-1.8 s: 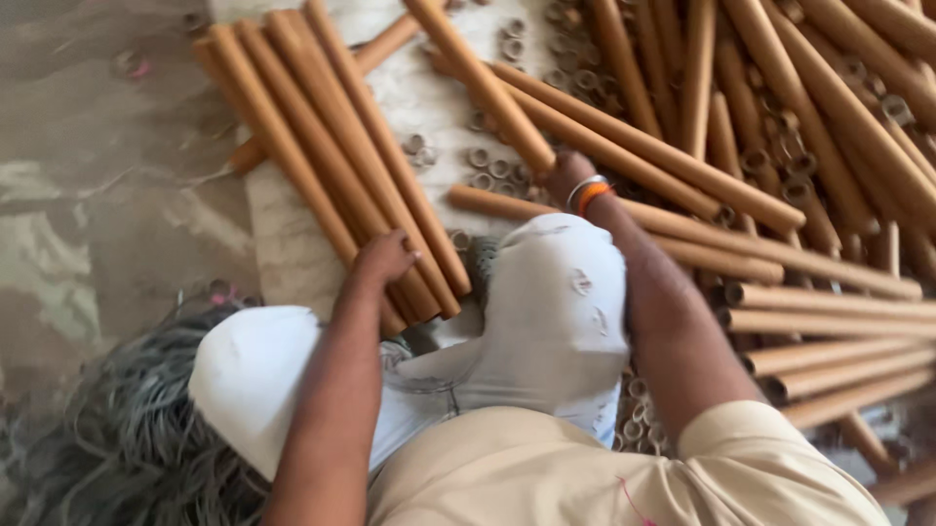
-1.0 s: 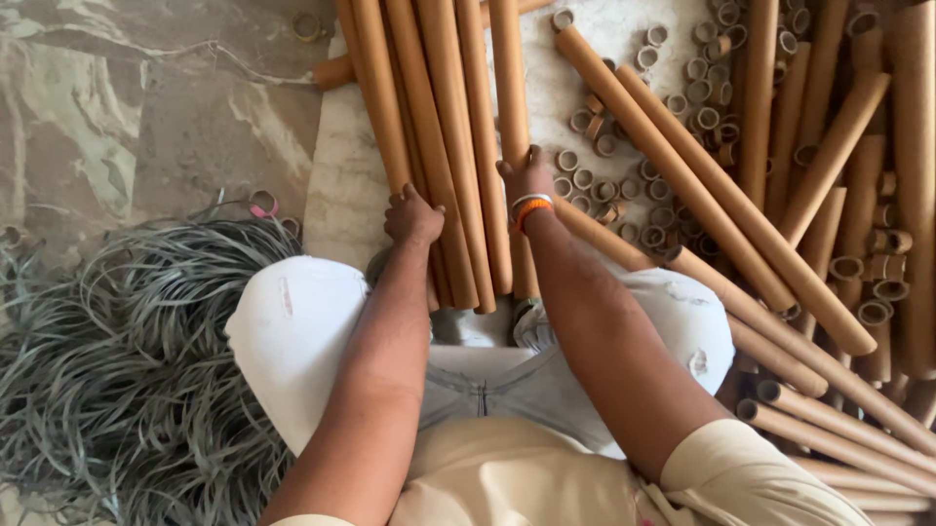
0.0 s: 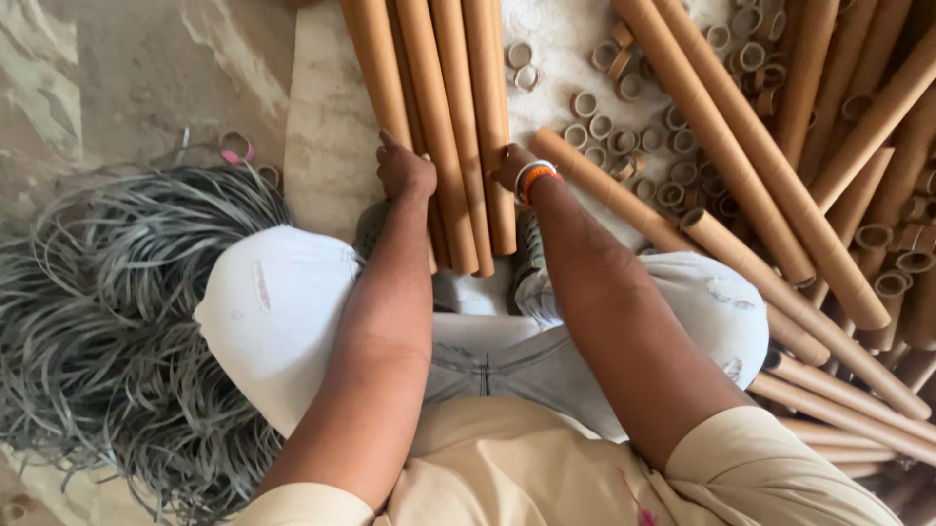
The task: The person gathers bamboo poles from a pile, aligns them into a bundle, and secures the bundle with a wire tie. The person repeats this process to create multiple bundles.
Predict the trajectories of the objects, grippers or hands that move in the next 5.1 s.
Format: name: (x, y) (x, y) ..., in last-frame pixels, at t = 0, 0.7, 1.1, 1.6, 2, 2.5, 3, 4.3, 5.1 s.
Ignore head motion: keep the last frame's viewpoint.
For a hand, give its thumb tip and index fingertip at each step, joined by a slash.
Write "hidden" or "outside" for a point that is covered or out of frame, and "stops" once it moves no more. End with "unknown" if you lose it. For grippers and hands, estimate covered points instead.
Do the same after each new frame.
bundle of brown tubes: (439, 117) (432, 89) (432, 89) (432, 89) (432, 89) (432, 89) (425, 80) (432, 95) (431, 43)
brown tube: (490, 102) (493, 80) (493, 80) (493, 80) (493, 80) (493, 80) (493, 80) (492, 58) (482, 18)
brown tube: (668, 238) (688, 245) (692, 268) (700, 266) (702, 228) (513, 156) (403, 128) (448, 104) (443, 48)
left hand: (425, 156)/(380, 132) (523, 178)/(509, 150) (518, 194)/(503, 171) (556, 224)/(548, 202) (547, 209)/(535, 189) (567, 176)/(550, 139) (435, 104)/(376, 83) outside/(651, 503) (258, 288)/(245, 288)
right hand: (486, 178)/(505, 162) (556, 162)/(577, 150) (566, 163)/(589, 145) (553, 167)/(580, 142) (586, 121)/(623, 80) (463, 65)/outside (435, 252)/(456, 225) (464, 214)/(486, 196) (482, 205)/(490, 187)

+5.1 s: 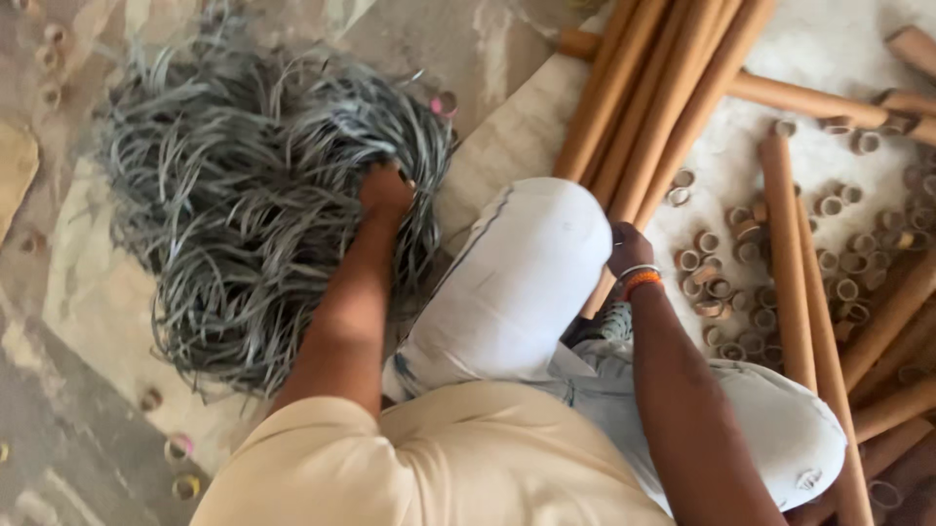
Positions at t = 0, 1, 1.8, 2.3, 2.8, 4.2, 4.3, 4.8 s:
bundle of brown tubes: (655, 110) (650, 128) stops
brown tube: (690, 120) (684, 141) stops
brown tube: (661, 117) (676, 149) stops
gray tying strap: hidden (450, 180) (279, 187) (497, 218) (619, 235) outside outside (614, 144)
left hand: (413, 168)/(399, 163) (443, 184)/(426, 182) (402, 200)/(377, 192) (414, 186)/(413, 159) (527, 86)/(494, 86) (903, 41)/(903, 30) outside (565, 100)/(558, 110)
right hand: (601, 231)/(611, 225) (480, 195)/(462, 162) (338, 227)/(331, 251) unknown

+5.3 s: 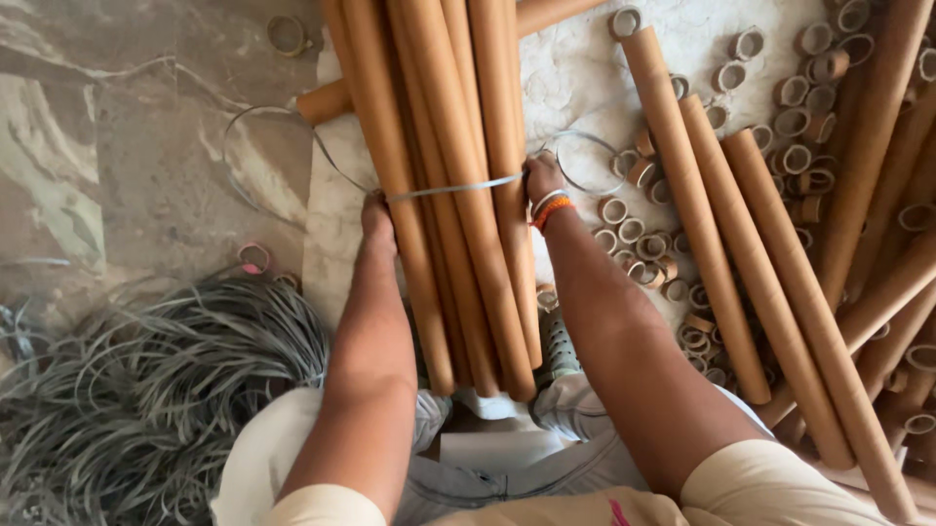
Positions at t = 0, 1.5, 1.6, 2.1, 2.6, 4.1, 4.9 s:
bundle of brown tubes: (446, 175) outside outside outside outside outside outside
gray tying strap: (456, 187) hidden hidden (488, 352) (521, 388) (565, 501) (490, 524)
left hand: (382, 178)/(400, 177) (474, 338)/(485, 312) (473, 357)/(484, 328) (548, 387)/(535, 355) (533, 387)/(528, 351) outside/(420, 465) (478, 525)/(483, 523)
right hand: (529, 154)/(518, 156) (644, 307)/(598, 266) (639, 348)/(594, 304) (632, 422)/(601, 352) (642, 445)/(659, 396) (566, 501)/(646, 444) (533, 523)/(528, 494)

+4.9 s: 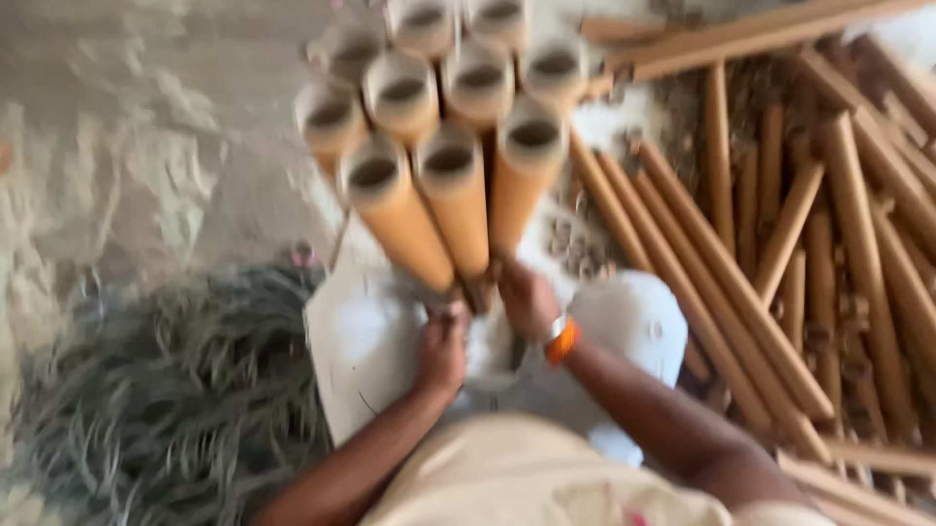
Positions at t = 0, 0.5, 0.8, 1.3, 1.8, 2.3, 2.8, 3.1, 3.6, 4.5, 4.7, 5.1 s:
bundle of brown tubes: (443, 153) (450, 150) (478, 146) (525, 185) (471, 164) (475, 162) (447, 167) (445, 176) (429, 168) (468, 163) (480, 158) (470, 159)
gray tying strap: (468, 289) (467, 286) (472, 280) (480, 310) (479, 278) (491, 268) (489, 279) (493, 285) (483, 268) (494, 267) (495, 256) (486, 257)
left hand: (460, 299)/(464, 314) (525, 315)/(526, 327) (543, 329)/(538, 327) (527, 273)/(568, 97) (521, 230)/(463, 78) (488, 194)/(451, 105) (511, 293)/(519, 286) (478, 314)/(478, 314) (450, 297)/(457, 303) (531, 342)/(528, 336) (462, 299)/(462, 295) (454, 279)/(447, 274)
right hand: (495, 266)/(489, 238) (494, 280)/(488, 287) (498, 279)/(498, 291) (524, 307)/(525, 304) (521, 242)/(521, 243) (532, 240)/(536, 252) (517, 262)/(515, 260) (524, 252)/(522, 245) (517, 256)/(526, 255) (528, 237)/(542, 237) (544, 225)/(560, 227) (535, 279)/(541, 280)

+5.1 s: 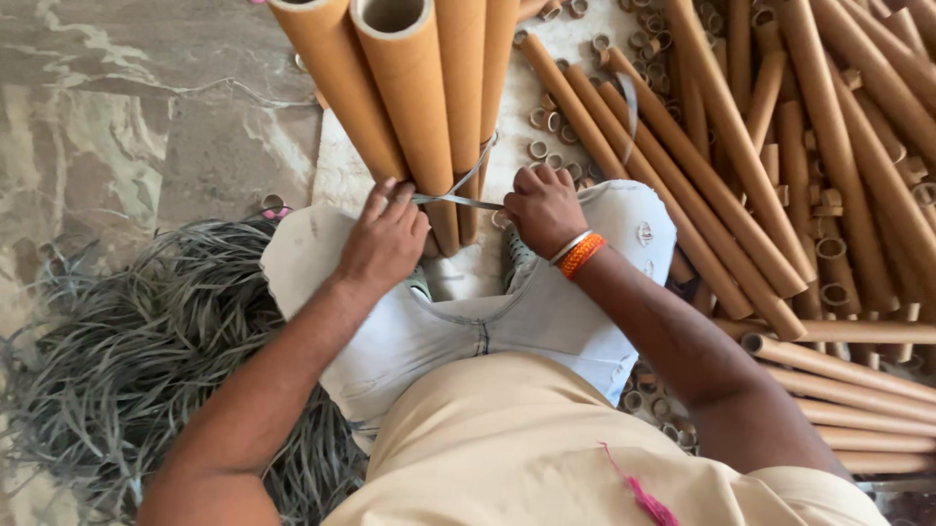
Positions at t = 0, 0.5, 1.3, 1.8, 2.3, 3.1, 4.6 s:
left hand: (420, 224)/(412, 220) (461, 229)/(446, 228) (464, 220)/(449, 223) (466, 224)/(452, 223) (466, 225)/(452, 224) (446, 227)/(444, 226) (451, 225)/(445, 222)
right hand: (505, 213)/(513, 213) (504, 194)/(515, 200) (483, 195)/(494, 193) (482, 191)/(483, 186) (476, 192)/(477, 197) (487, 186)/(479, 190) (485, 182)/(489, 184)

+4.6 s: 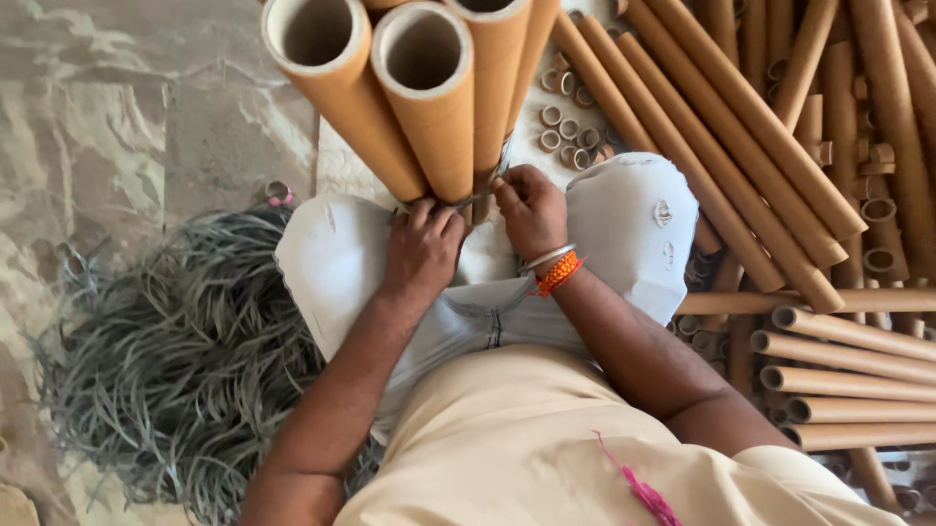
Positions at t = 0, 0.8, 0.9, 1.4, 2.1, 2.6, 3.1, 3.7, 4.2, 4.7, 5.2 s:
bundle of brown tubes: (421, 80) (405, 94) (405, 108) (414, 105) (452, 85) (473, 88) (464, 88) (469, 88) (496, 92) (464, 92) (430, 82)
gray tying strap: (471, 199) (449, 204) (449, 217) (436, 224) (434, 222) (448, 216) (452, 208) (452, 207) (471, 215) (460, 211) (440, 178)
left hand: (463, 228)/(456, 224) (442, 250)/(437, 240) (438, 256)/(432, 248) (420, 263)/(411, 259) (442, 259)/(436, 257) (437, 241)/(454, 243) (453, 245)/(454, 241) (472, 279)/(462, 282) (443, 255)/(471, 232) (456, 254)/(460, 235) (375, 205)/(349, 215)
right hand: (497, 177)/(501, 179) (521, 159)/(502, 183) (506, 159)/(498, 189) (481, 237)/(474, 243) (465, 237)/(452, 220) (442, 402)/(410, 404) (482, 234)/(488, 253) (477, 233)/(463, 215) (495, 230)/(485, 226) (475, 250)/(473, 245) (499, 185)/(510, 186)

